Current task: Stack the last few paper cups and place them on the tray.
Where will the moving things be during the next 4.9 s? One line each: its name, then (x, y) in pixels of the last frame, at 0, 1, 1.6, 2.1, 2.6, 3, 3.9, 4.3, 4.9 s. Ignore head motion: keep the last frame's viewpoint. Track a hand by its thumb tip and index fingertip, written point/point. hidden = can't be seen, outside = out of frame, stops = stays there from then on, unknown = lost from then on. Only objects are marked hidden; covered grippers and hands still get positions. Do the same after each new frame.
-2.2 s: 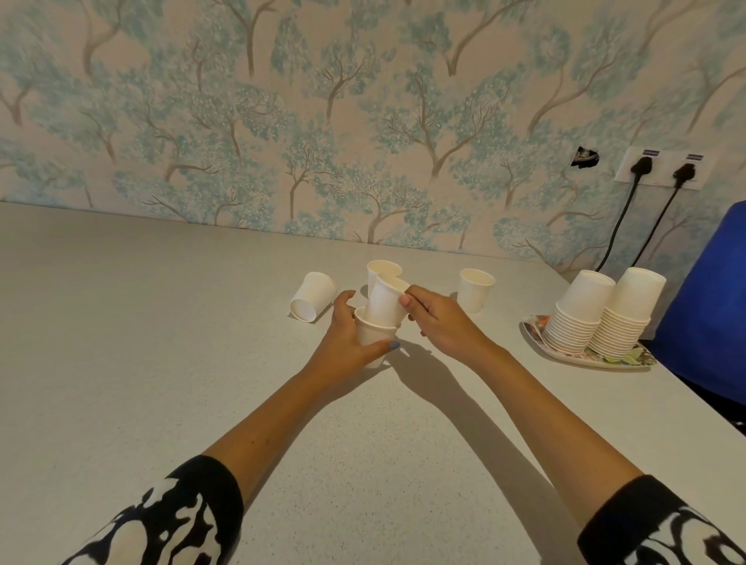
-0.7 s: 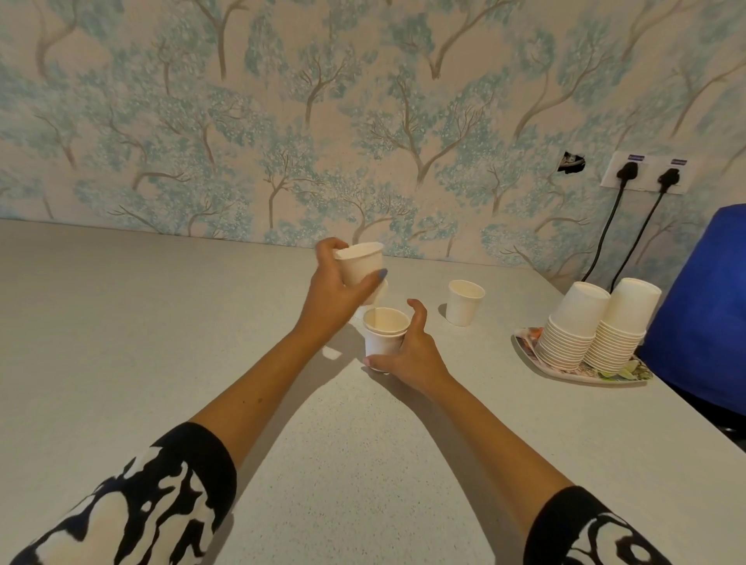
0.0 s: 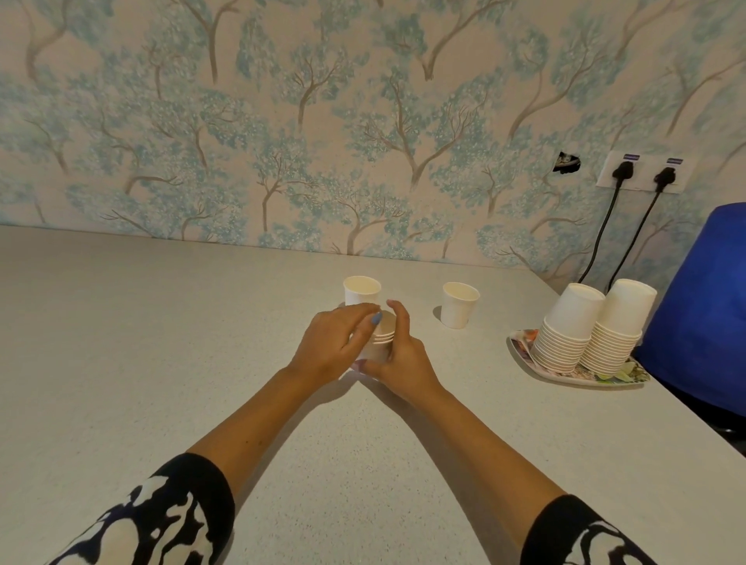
white paper cup stack: (379, 341) (383, 336) (385, 340) (388, 338) (383, 338) (392, 329) (478, 338) (571, 315) (593, 274)
white paper cup: (361, 294) (388, 268) (388, 319) hidden hidden hidden hidden hidden hidden
white paper cup: (458, 304) (458, 304) (458, 304) (442, 300) (393, 292) (394, 312) hidden hidden hidden
left hand: (373, 315)/(379, 307) (369, 255)/(371, 257) (387, 330)/(377, 336) (392, 335)/(382, 332) (402, 334)/(365, 283) (410, 344)/(393, 302) (457, 335)/(443, 294) (548, 339)/(543, 293) (600, 311)/(575, 281)
right hand: (349, 359)/(386, 299) (364, 359)/(405, 299) (408, 355)/(415, 324) (452, 292)/(456, 301) (411, 288)/(410, 292) (391, 338)/(395, 306) (481, 354)/(510, 324) (583, 322)/(611, 284) (610, 272)/(616, 228)

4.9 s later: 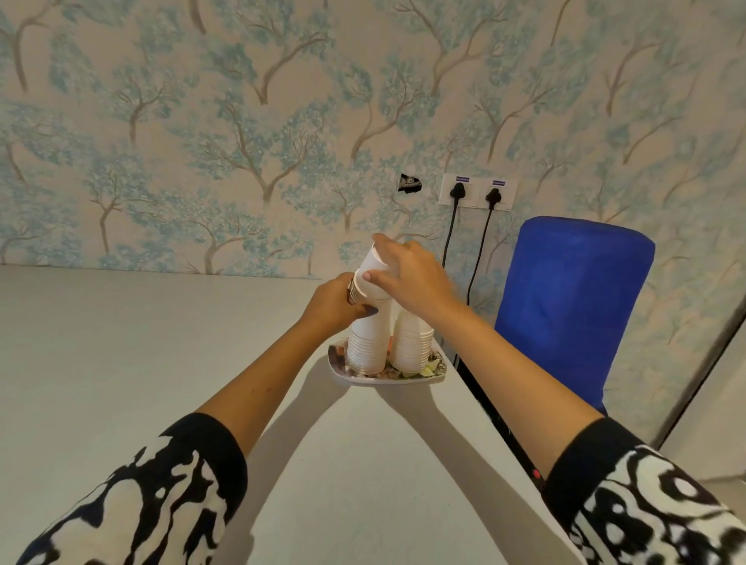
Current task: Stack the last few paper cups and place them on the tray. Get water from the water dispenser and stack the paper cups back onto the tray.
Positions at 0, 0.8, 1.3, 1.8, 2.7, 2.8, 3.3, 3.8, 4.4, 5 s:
white paper cup stack: (372, 276) (371, 302) stops
white paper cup with layered rim: hidden hidden hidden hidden hidden hidden (546, 518) (546, 518) (528, 511) (553, 511)
white paper cup: hidden hidden hidden hidden (555, 511) (555, 511) (555, 511) (555, 511) (547, 511) (573, 523)
left hand: (377, 310)/(364, 284) (370, 351)/(359, 334) (358, 405)/(350, 389) (358, 495)/(343, 454) (557, 560)/(518, 526) (586, 564)/(539, 536) (672, 542)/(652, 537) (550, 549)/(561, 550) (531, 527)/(509, 523) (535, 515)/(536, 531)
right hand: (365, 272)/(374, 233) (386, 301)/(382, 276) (401, 405)/(396, 394) (404, 482)/(398, 454) outside/(552, 542) outside/(593, 544) (685, 529)/(663, 502) (625, 522)/(610, 511) (558, 527)/(547, 508) (576, 521)/(582, 530)

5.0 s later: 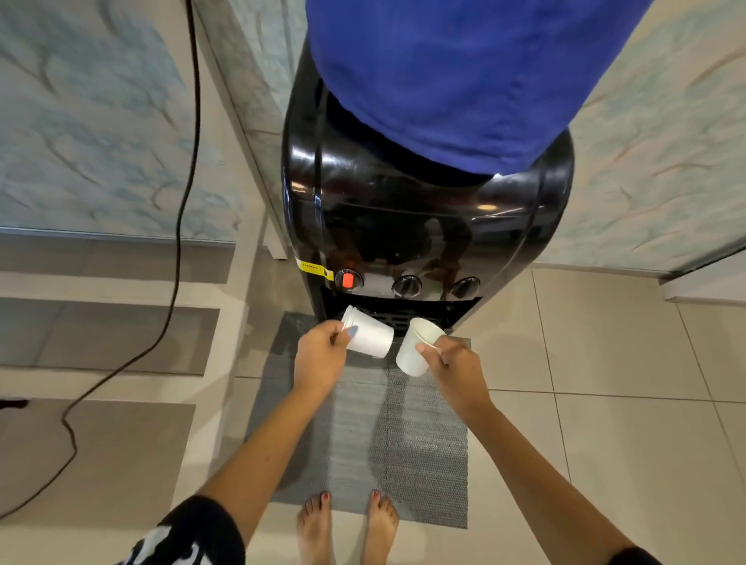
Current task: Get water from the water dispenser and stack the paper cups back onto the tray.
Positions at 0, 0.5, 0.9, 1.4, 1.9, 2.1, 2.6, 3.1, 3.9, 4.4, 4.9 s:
white paper cup with layered rim: (368, 333) (373, 298) (489, 169) hidden hidden hidden hidden hidden hidden hidden hidden
white paper cup: (418, 347) (451, 347) (552, 272) hidden hidden hidden hidden hidden hidden hidden hidden
left hand: (350, 328)/(344, 346) (321, 284)/(330, 302) (376, 100)/(390, 174) unknown
right hand: (419, 347)/(428, 358) (417, 376)/(467, 290) (472, 340)/(542, 183) unknown

